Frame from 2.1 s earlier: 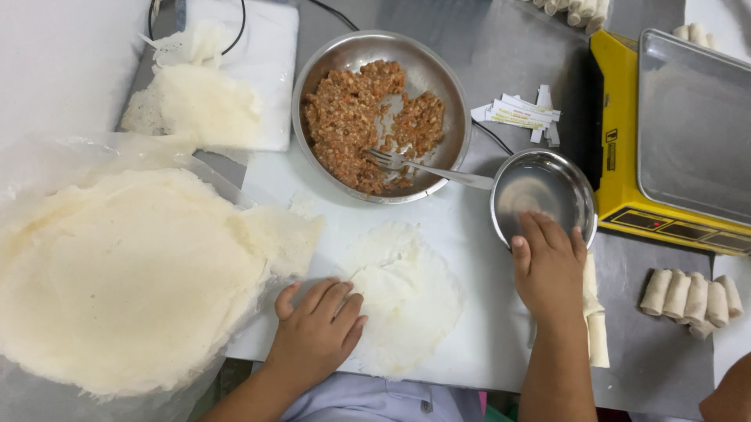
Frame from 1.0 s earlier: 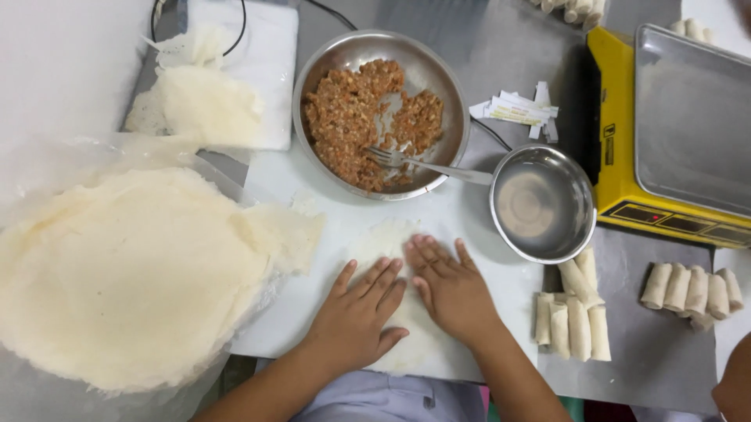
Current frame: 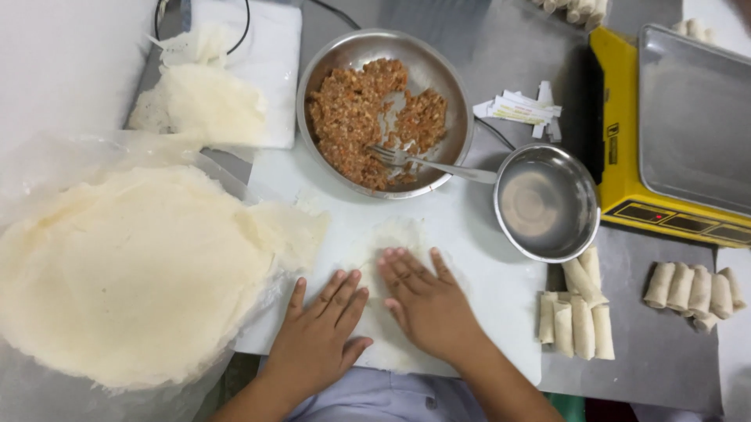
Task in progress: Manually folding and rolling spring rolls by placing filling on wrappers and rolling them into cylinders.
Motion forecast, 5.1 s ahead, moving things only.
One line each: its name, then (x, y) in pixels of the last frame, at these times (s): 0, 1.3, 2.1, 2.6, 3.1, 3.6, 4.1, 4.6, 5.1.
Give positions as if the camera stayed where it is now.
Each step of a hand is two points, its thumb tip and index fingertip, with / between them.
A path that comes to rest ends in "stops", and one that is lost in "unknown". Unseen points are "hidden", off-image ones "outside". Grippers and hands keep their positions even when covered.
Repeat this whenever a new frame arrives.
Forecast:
left hand: (371, 341)/(366, 290) (371, 339)/(364, 292) (365, 336)/(356, 297) (363, 334)/(356, 298) (360, 330)/(353, 307) (347, 328)/(341, 325) (344, 325)/(339, 324) (343, 322)/(339, 321) (343, 321)/(337, 328)
right hand: (387, 301)/(380, 261) (389, 292)/(388, 259) (522, 237)/(529, 213) (516, 236)/(523, 213) (373, 323)/(366, 280) (369, 310)/(354, 276) (361, 318)/(343, 286) (351, 321)/(339, 290) (352, 319)/(341, 286)

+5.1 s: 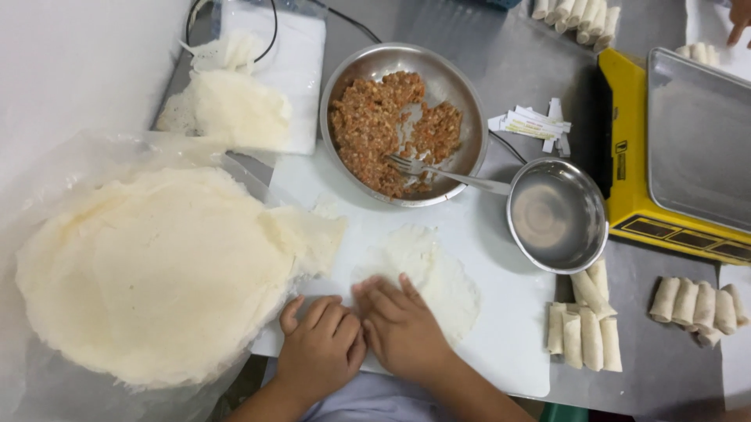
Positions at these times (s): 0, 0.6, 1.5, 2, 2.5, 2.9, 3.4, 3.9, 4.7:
metal fork: (446, 175) (446, 175) (446, 175) (446, 175) (446, 175) (446, 175) (442, 173) (453, 150) (460, 339)
left hand: (359, 325)/(352, 331) (359, 326)/(354, 328) (358, 326)/(359, 324) (399, 369)/(403, 364) (396, 366)/(388, 294) (396, 364)/(388, 294) (394, 384)/(410, 348) (404, 364)/(405, 361) (395, 362)/(396, 365)
right hand: (366, 323)/(355, 290) (378, 328)/(363, 298) (529, 260)/(530, 228) (517, 262)/(520, 223) (430, 254)/(432, 219) (426, 258)/(428, 223) (474, 189)/(460, 173) (477, 164)/(468, 154) (455, 338)/(489, 347)

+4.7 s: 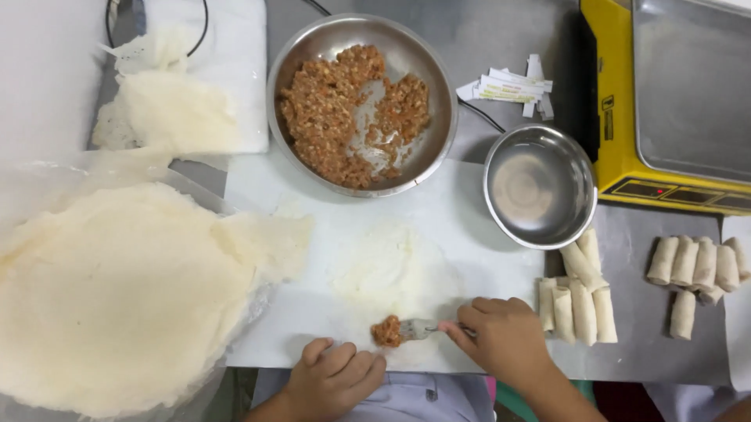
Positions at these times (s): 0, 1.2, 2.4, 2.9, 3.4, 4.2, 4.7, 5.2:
metal fork: (444, 328) (403, 165) (411, 150) stops
spring roll wrapper: (397, 293) (397, 293) (389, 287) (390, 285) (389, 280) (389, 285) (400, 279) (394, 272)
left hand: (373, 363)/(376, 364) (374, 349)/(371, 352) (385, 322)/(375, 308) (339, 327)/(357, 305) (359, 335)/(366, 307) (316, 332)/(332, 316) (388, 323)/(400, 321) (382, 330)/(397, 316)
right hand: (439, 326)/(475, 332) (441, 186)/(423, 163) (398, 317)/(404, 298) (450, 322)/(428, 295) (425, 332)/(421, 288) (452, 323)/(450, 306) (453, 321)/(446, 312) (414, 322)/(405, 317)

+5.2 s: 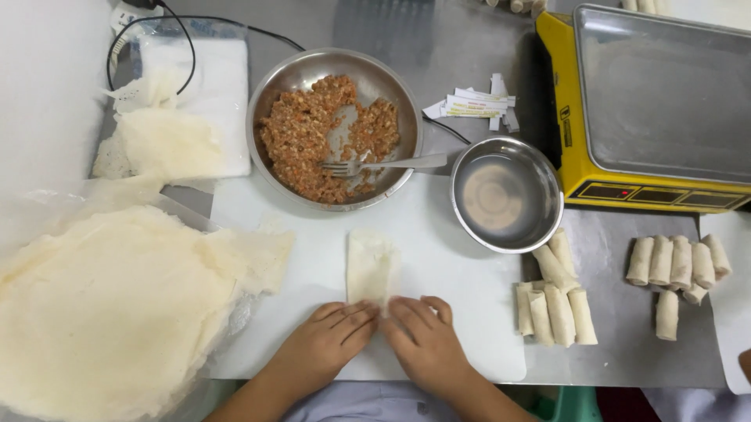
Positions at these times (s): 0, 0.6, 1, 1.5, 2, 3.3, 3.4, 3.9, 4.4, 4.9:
spring roll wrapper: (373, 279) (371, 280) (372, 280) (370, 279) (370, 279) (368, 272) (369, 273) (369, 265) (367, 263) (366, 256)
left hand: (361, 334)/(376, 320) (353, 327)/(361, 330) (352, 325)/(358, 330) (353, 326)/(358, 330) (348, 322)/(357, 322) (347, 306)/(363, 294) (359, 317)/(362, 293) (354, 281)/(365, 272) (356, 273)/(366, 262) (357, 272)/(364, 245)
right hand: (394, 327)/(385, 322) (391, 322)/(370, 317) (391, 262)/(386, 261) (425, 257)/(406, 233) (380, 279)/(369, 242) (389, 295)/(372, 289) (374, 308)/(373, 287) (384, 267)/(372, 267) (383, 273)/(375, 261) (376, 263)/(378, 248)

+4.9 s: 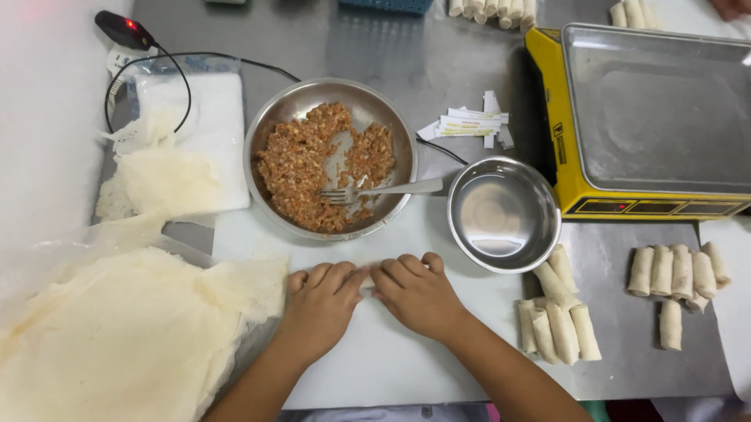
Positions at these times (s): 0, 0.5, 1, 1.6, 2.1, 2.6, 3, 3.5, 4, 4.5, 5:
spring roll wrapper: (366, 281) (364, 270) (366, 262) (363, 240) (364, 288) (529, 192) (606, 156) (606, 156) (624, 301) (585, 336) (585, 336)
left hand: (357, 297)/(363, 271) (357, 274)/(356, 264) (344, 304)/(363, 272) (357, 280)/(358, 247) (353, 324)/(358, 304) (339, 356)/(345, 344) (340, 354)/(343, 343) (341, 357)/(345, 349) (245, 337)/(237, 321) (199, 346)/(199, 340) (124, 363)/(134, 367)
right hand: (376, 288)/(377, 273) (378, 275)/(375, 271) (404, 288)/(375, 272) (397, 275)/(373, 243) (378, 306)/(372, 273) (541, 211)/(542, 192) (686, 139)/(673, 140) (608, 154)/(621, 151) (618, 310)/(627, 305) (611, 335)/(610, 317) (590, 315)/(588, 302)

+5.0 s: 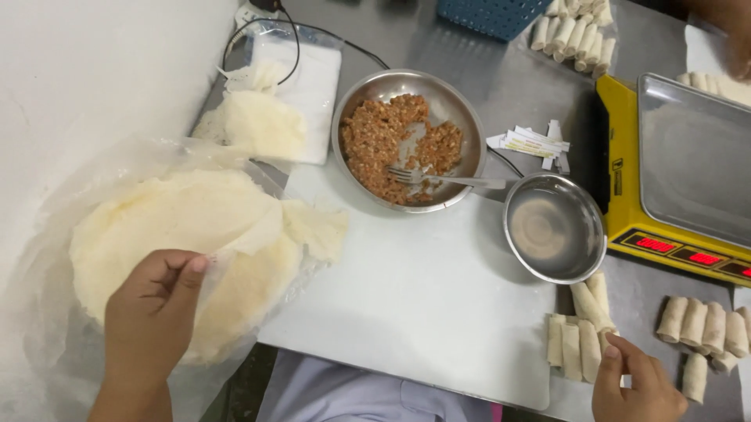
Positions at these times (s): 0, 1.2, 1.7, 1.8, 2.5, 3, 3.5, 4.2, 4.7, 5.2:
spring roll wrapper: (229, 240) (227, 235) (440, 388) (447, 376) (475, 354) (432, 314) (451, 319) (473, 375) (475, 309) (416, 312)
left hand: (201, 261)/(204, 270) (233, 246)/(236, 237) (390, 370)/(397, 371) (403, 351)/(415, 356) (406, 323)/(407, 327) (384, 290)/(385, 280) (444, 292)/(431, 286) (470, 363)/(456, 359) (448, 327)/(463, 320) (436, 376)/(417, 379)
right hand: (616, 345)/(616, 332) (612, 345)/(608, 336) (476, 414)/(500, 304) (483, 399)/(475, 372) (521, 380)/(535, 341) (445, 334)/(446, 311) (450, 351)/(457, 318) (503, 396)/(500, 364) (564, 357)/(542, 342) (423, 380)/(420, 355)

